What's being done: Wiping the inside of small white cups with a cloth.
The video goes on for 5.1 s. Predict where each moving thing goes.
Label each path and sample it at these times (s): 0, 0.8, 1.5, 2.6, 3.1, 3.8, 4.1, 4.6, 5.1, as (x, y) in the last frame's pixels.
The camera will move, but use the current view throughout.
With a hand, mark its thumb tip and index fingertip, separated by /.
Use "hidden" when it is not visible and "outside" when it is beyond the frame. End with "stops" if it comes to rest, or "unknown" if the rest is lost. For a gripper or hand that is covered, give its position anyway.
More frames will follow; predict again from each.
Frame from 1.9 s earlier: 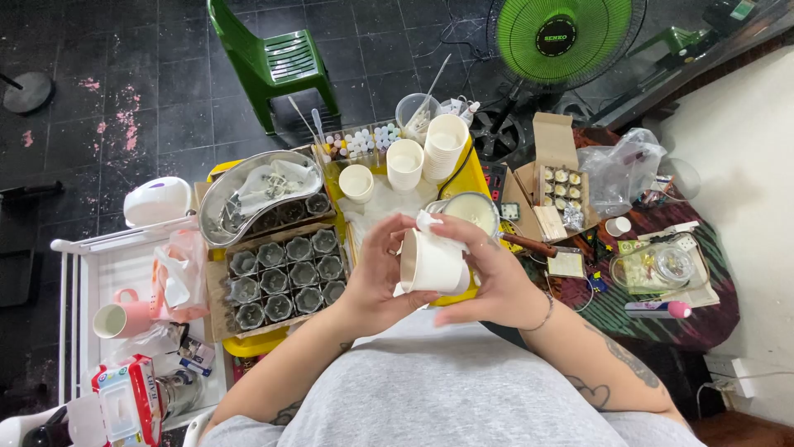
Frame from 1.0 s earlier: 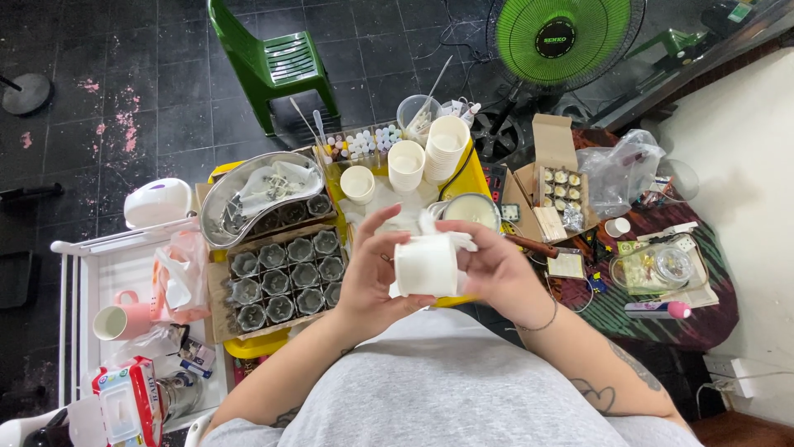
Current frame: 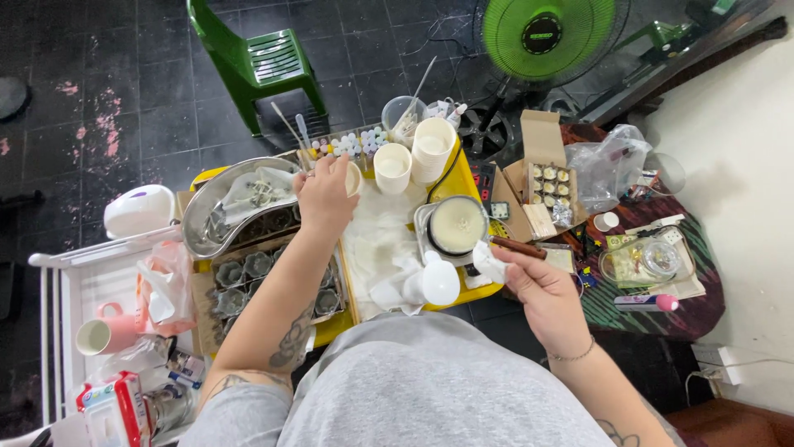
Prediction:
crumpled white cloth: (489, 262) (480, 275) (480, 274) (477, 276) (476, 275) (468, 243) hidden hidden hidden
left hand: (357, 201)/(344, 155) (410, 179)/(383, 133) (404, 182)/(377, 121) (407, 169)/(398, 153) (405, 171)/(402, 155) (405, 178)/(401, 136) (404, 185)/(388, 132) (405, 197)/(392, 136) (409, 193)/(368, 130)
right hand: (512, 267)/(496, 254) (499, 277)/(483, 265) (498, 274)/(482, 263) (495, 276)/(479, 265) (494, 275)/(477, 266) (479, 241)/(469, 238) (418, 180)/(416, 173) (417, 183)/(414, 180) (424, 174)/(409, 168)

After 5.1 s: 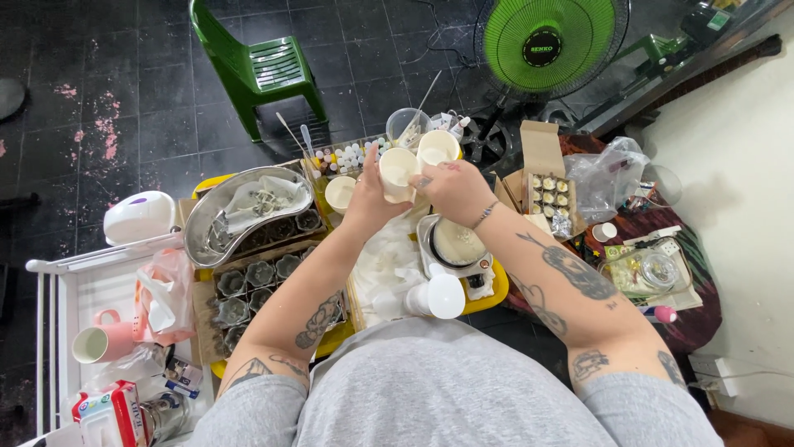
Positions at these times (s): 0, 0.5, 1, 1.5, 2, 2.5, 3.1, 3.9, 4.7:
small white paper cup: (398, 170) (397, 201) (404, 239) (414, 244) (422, 246) (405, 237) (410, 269) (403, 274) (398, 270)
crumpled white cloth: hidden hidden (483, 306) (491, 297) (499, 289) (507, 280) hidden hidden hidden
left hand: (412, 206)/(371, 143) (413, 231)/(386, 157) (396, 246)/(411, 218) (410, 257)/(421, 222) (422, 266)/(428, 224) (415, 259)/(407, 207) (411, 298)/(413, 240) (407, 301)/(392, 250) (402, 297)/(394, 254)
right hand: (428, 189)/(413, 183) (439, 216)/(418, 205) (455, 333)/(457, 266) (418, 323)/(425, 261) (418, 319)/(425, 275) (499, 301)/(495, 245) (428, 278)/(418, 270) (435, 296)/(398, 297) (422, 285)/(413, 281)

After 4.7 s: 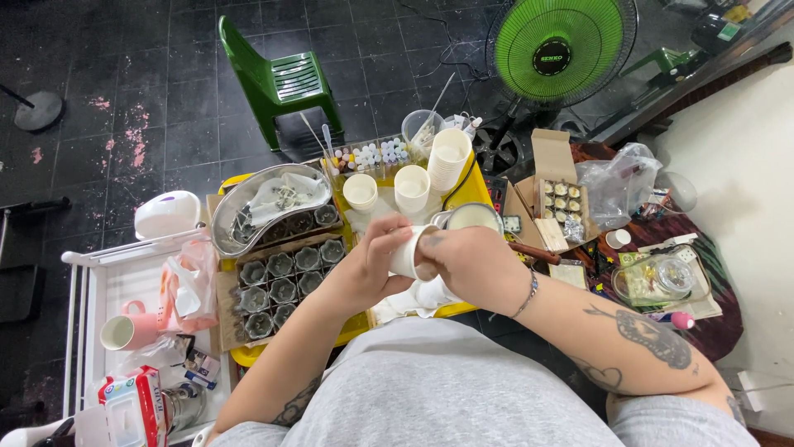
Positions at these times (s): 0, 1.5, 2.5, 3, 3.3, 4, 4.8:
small white paper cup: (412, 252) (402, 260) (403, 243) (394, 244) (405, 254) stops
crumpled white cloth: hidden hidden (430, 271) (418, 268) (441, 262) (414, 259) hidden
left hand: (415, 280)/(409, 234) (403, 291)/(401, 233) (404, 282)/(395, 217) (384, 262)/(380, 223) (377, 238)/(400, 232) (366, 221)/(405, 227) (377, 216)/(412, 235)
right hand: (435, 267)/(427, 263) (434, 280)/(416, 280) (429, 284)/(412, 268) (421, 274)/(406, 251) (443, 280)/(418, 257) (423, 277)/(413, 251) (447, 273)/(435, 273)

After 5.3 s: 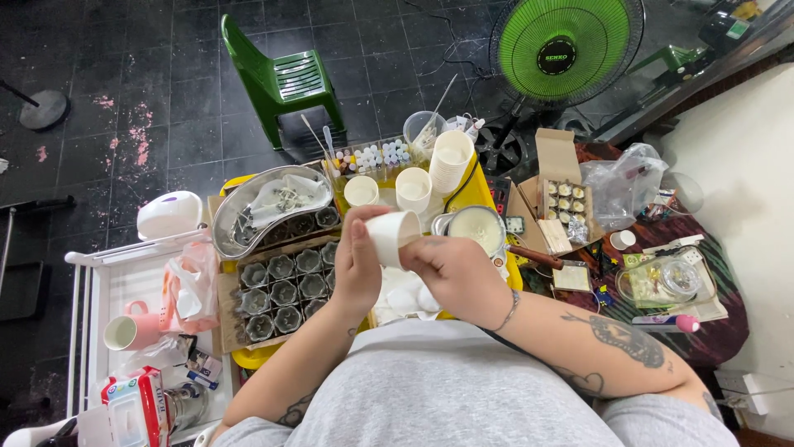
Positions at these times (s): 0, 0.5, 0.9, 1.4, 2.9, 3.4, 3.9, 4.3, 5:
small white paper cup: (393, 238) (396, 256) (404, 231) (398, 246) (398, 269) (399, 249) (402, 259) (392, 244) (404, 275)
crumpled white cloth: hidden (401, 261) (403, 262) (404, 264) (398, 283) (403, 259) hidden hidden (415, 267)
left hand: (356, 224)/(385, 215) (369, 214)/(398, 228) (397, 248)/(387, 204) (360, 253)/(373, 219) (367, 221)/(414, 244) (367, 251)/(384, 229) (371, 228)/(402, 233) (359, 245)/(383, 216) (387, 243)/(415, 257)
right hand: (411, 269)/(404, 264) (416, 282)/(391, 275) (408, 266)/(404, 248) (423, 295)/(416, 275) (425, 298)/(397, 294) (412, 291)/(403, 271) (431, 288)/(407, 278) (402, 294)/(392, 265) (440, 272)/(410, 276)

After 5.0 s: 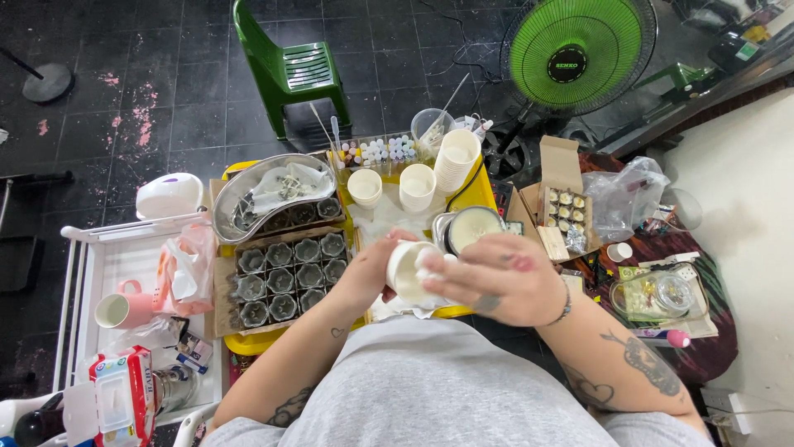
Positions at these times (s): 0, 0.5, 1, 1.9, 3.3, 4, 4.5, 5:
small white paper cup: (412, 272) (403, 248) (407, 237) (412, 245) (427, 253) (423, 242) (418, 254) (413, 258)
crumpled white cloth: (428, 263) (428, 246) (428, 232) (426, 293) (472, 241) (480, 224) (474, 230) (469, 238)
left hand: (397, 239)/(425, 254) (378, 236)/(396, 223) (421, 262)/(397, 241) (373, 231)/(401, 226) (408, 248)/(419, 230) (406, 266)/(395, 203) (390, 225)/(426, 229) (392, 217)/(427, 235)
right hand: (452, 270)/(423, 272) (423, 288)/(407, 273) (446, 253)/(431, 235) (466, 301)/(432, 287) (443, 287)/(433, 283) (436, 283)/(430, 277) (437, 281)/(419, 279) (435, 274)/(404, 269)

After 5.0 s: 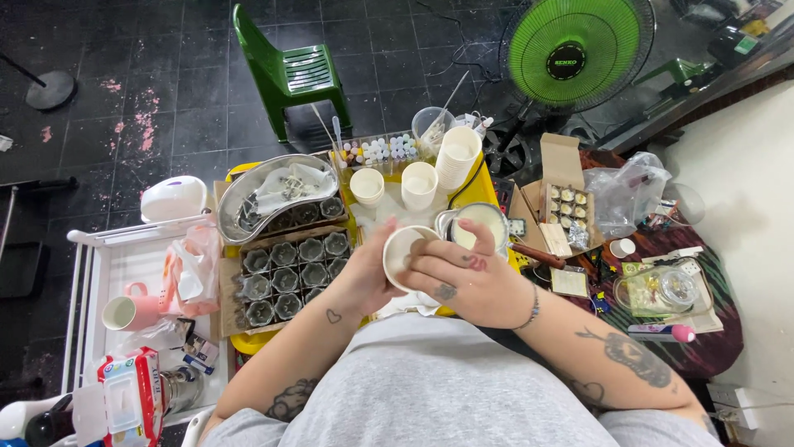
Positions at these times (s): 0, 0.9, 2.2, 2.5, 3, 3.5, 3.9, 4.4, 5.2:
small white paper cup: (409, 258) (416, 283) (369, 210) (368, 170) (369, 183) stops
small white paper cup: (418, 181) (418, 181) (418, 181) (418, 181) (418, 181) (428, 183) (427, 177) (418, 178) (433, 241)
crumpled white cloth: (463, 237) (459, 261) (477, 264) (502, 272) (514, 272) (508, 280) (504, 285) (510, 268) hidden
left hand: (388, 218)/(423, 236) (414, 241)/(428, 279) (388, 235)/(351, 194) (381, 190)/(356, 168) (380, 208)/(361, 187) (433, 207)/(426, 156) (435, 202)/(428, 153) (435, 201)/(392, 131) (438, 262)/(440, 250)
right hand: (430, 273)/(399, 269) (460, 284)/(442, 273) (489, 279)/(480, 257) (512, 282)/(504, 264) (526, 279)/(518, 261) (521, 286)/(511, 268) (516, 289)/(504, 273) (519, 278)/(515, 260) (427, 267)/(429, 265)

